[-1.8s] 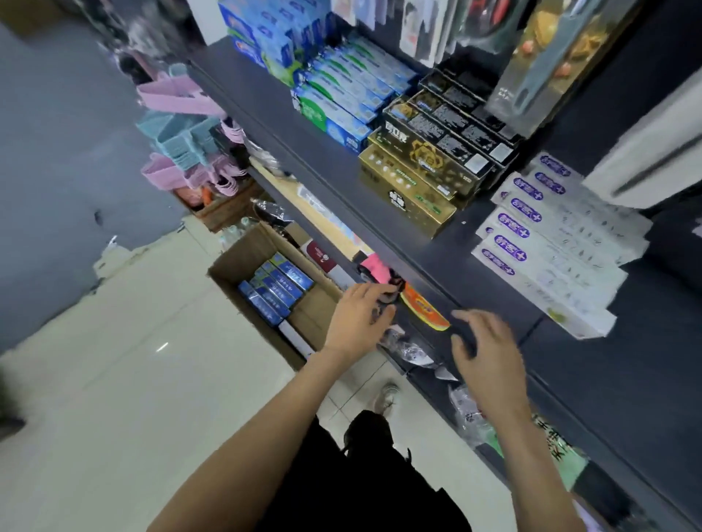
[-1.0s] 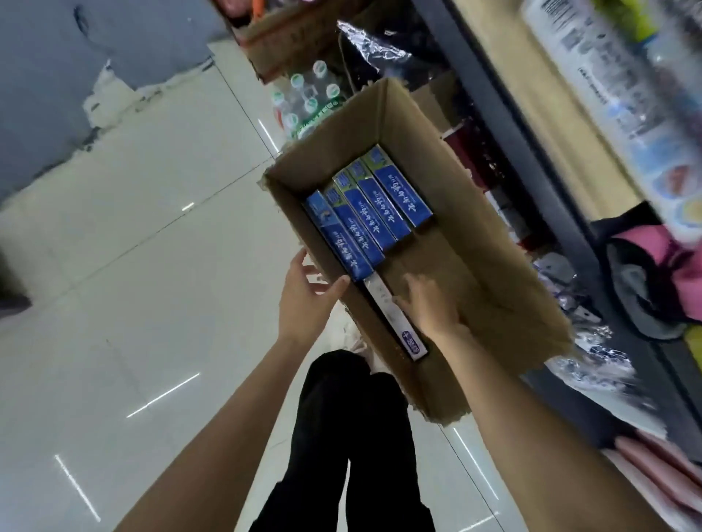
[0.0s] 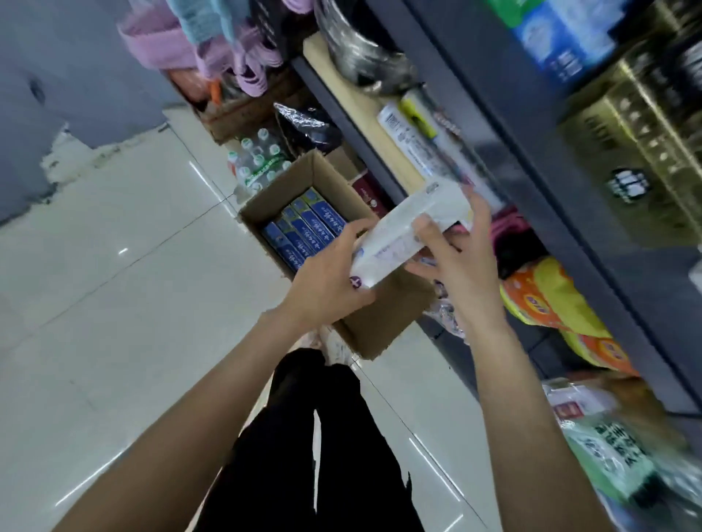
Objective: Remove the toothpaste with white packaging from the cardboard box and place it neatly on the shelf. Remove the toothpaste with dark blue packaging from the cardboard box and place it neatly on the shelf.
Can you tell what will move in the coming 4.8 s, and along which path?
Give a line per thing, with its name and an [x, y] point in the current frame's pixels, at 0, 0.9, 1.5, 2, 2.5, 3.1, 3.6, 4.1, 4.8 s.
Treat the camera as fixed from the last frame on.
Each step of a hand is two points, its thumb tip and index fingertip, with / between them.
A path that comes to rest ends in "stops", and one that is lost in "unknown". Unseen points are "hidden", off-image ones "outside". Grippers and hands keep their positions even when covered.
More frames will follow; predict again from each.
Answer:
white toothpaste box: [408, 233] outside outside stops
dark blue toothpaste box: [326, 211] [326, 211] [326, 211] [326, 211] [326, 211] [338, 230] [353, 243] [358, 248] [418, 286]
dark blue toothpaste box: [314, 220] [314, 220] [314, 220] [314, 220] [314, 220] [322, 229] [325, 234] [328, 233] [377, 234]
left hand: [379, 289]/[374, 225] outside [435, 286]/[443, 261] [273, 226]/[270, 210] [283, 235]/[288, 225] [314, 242]/[321, 212] [316, 240]/[325, 220] [319, 232]/[335, 218] [393, 232]/[401, 214]
right hand: [418, 219]/[452, 186] outside [541, 355]/[538, 337] [337, 248]/[339, 236] [300, 249]/[307, 235] [339, 252]/[344, 239] [358, 267]/[364, 242] [359, 266]/[365, 245] [458, 248]/[476, 245]

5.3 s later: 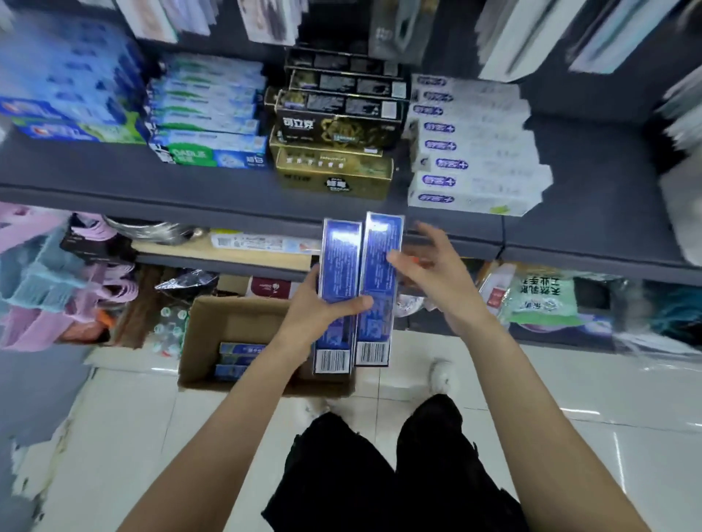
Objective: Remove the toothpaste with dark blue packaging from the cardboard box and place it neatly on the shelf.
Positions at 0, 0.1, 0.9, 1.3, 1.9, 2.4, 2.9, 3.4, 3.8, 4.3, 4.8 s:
dark blue toothpaste box: [380, 289] [415, 267] [649, 184] [594, 122] [619, 110] stops
dark blue toothpaste box: [338, 296] [370, 279] [595, 239] [577, 249] [601, 214] [660, 175] [583, 126] [612, 127] stops
left hand: [370, 303]/[346, 264] [407, 279]/[376, 247] [619, 218]/[600, 209] [601, 213]/[552, 217] [605, 187]/[614, 202] [651, 158]/[659, 160] [533, 206]/[515, 170] [446, 294]/[440, 287] [239, 408]/[227, 405] [210, 383]/[187, 388] [212, 384]/[188, 389]
right hand: [387, 253]/[405, 223] [421, 274]/[437, 227] [659, 213]/[665, 187] [612, 142]/[595, 112] [652, 184]/[649, 147] [682, 196]/[658, 176] [626, 131]/[608, 120] [534, 281]/[510, 284] [315, 350]/[304, 347] [255, 356]/[241, 344] [260, 352]/[239, 342]

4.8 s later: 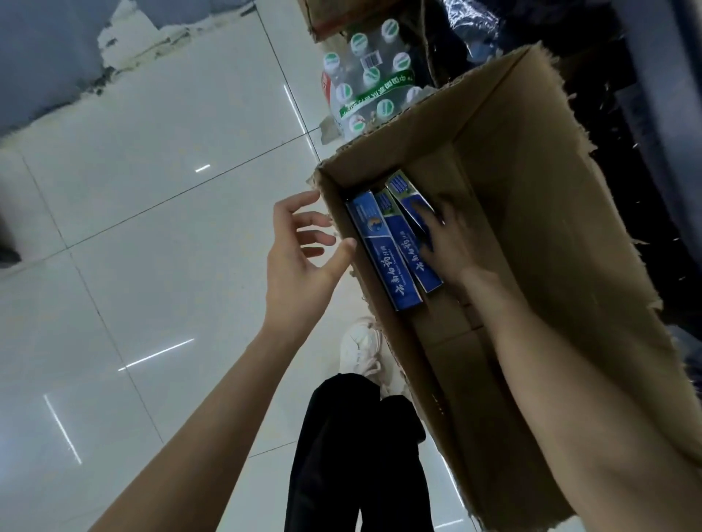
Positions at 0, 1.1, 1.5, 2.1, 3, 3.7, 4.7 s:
dark blue toothpaste box: [408, 241] [506, 402] outside hidden hidden hidden hidden

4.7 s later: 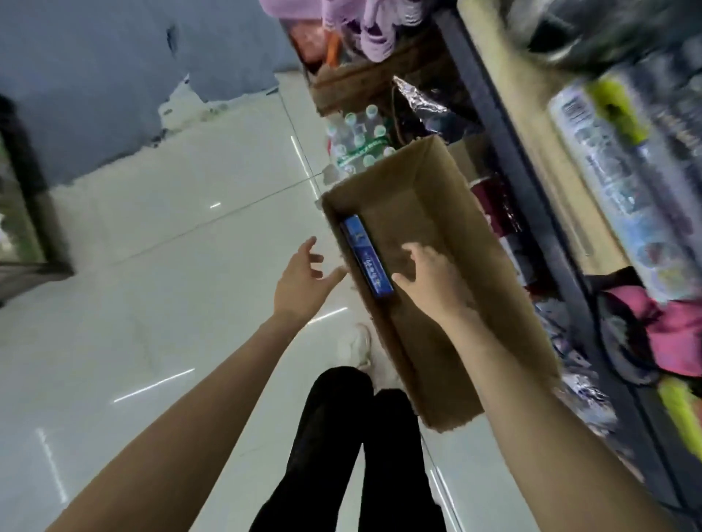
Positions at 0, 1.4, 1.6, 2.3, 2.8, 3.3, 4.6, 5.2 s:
blue toothpaste box with light blue end: [367, 256] [371, 232] [377, 233] [462, 315] outside hidden hidden hidden
dark blue toothpaste box: hidden [360, 238] [362, 239] [493, 292] hidden hidden hidden hidden
left hand: [348, 260]/[314, 232] [354, 252]/[332, 227] [354, 251]/[331, 227] [453, 239]/[481, 245] outside unknown
right hand: [394, 272]/[403, 243] [360, 262]/[381, 220] [363, 262]/[378, 222] [480, 288]/[512, 222] unknown

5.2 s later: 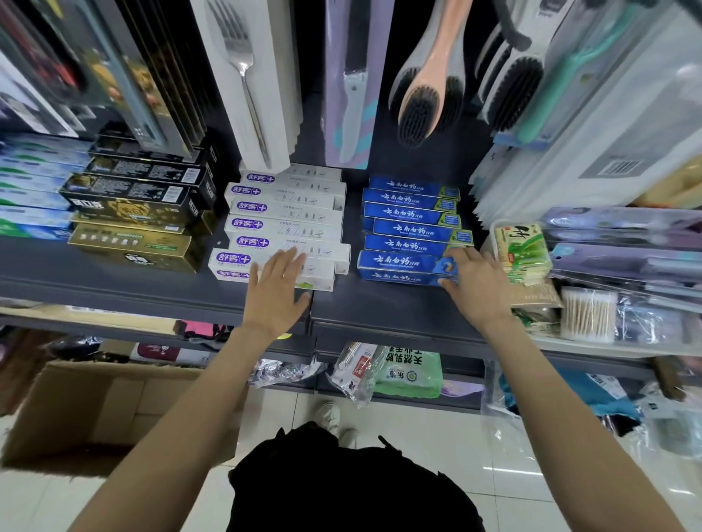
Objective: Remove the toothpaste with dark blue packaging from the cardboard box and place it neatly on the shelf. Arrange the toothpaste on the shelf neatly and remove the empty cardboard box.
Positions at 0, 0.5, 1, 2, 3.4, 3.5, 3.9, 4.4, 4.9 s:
left hand: [307, 288]/[301, 249] [354, 288]/[348, 245] [412, 283]/[400, 226] [412, 217]/[395, 185] [406, 279]/[385, 216] [405, 279]/[384, 217] [405, 277]/[384, 216] [406, 278]/[387, 216] [281, 279]/[266, 232]
right hand: [445, 278]/[451, 255] [430, 247]/[439, 229] [434, 232]/[444, 214] [419, 201]/[430, 187] [427, 236]/[445, 219] [427, 236]/[445, 219] [433, 261]/[441, 245] [423, 303]/[448, 274] [308, 237]/[317, 209]

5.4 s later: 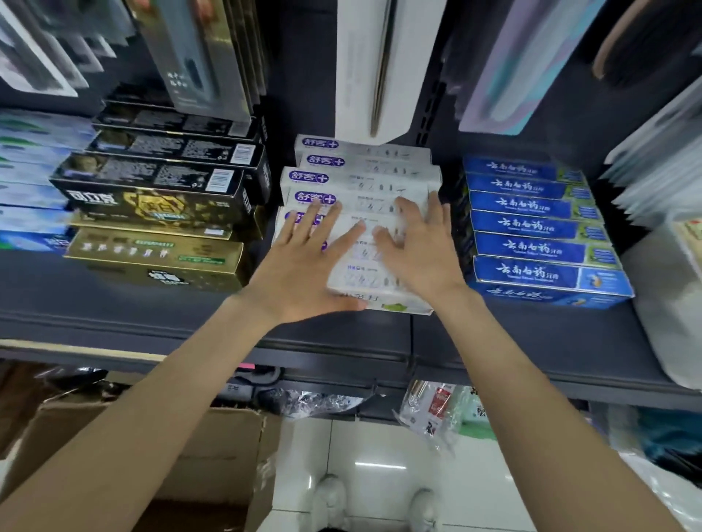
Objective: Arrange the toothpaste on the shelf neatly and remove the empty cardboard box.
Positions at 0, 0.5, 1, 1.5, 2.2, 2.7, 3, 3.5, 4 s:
white toothpaste box: [356, 287] [354, 284] [354, 284] [354, 284] [354, 284] [337, 281] [334, 281] [352, 287] [352, 287]
left hand: [366, 300]/[359, 214] [377, 280]/[357, 207] [379, 205]/[374, 167] [362, 196]/[368, 162] [370, 213]/[361, 170] [338, 296]/[331, 221] [333, 293]/[330, 219] [336, 304]/[339, 244] [170, 278]/[145, 211]
right hand: [379, 226]/[398, 196] [378, 188]/[405, 162] [382, 193]/[400, 163] [386, 173]/[411, 148] [430, 260]/[458, 218] [381, 275]/[426, 240] [379, 275]/[424, 240] [380, 270]/[421, 227] [188, 209]/[247, 136]

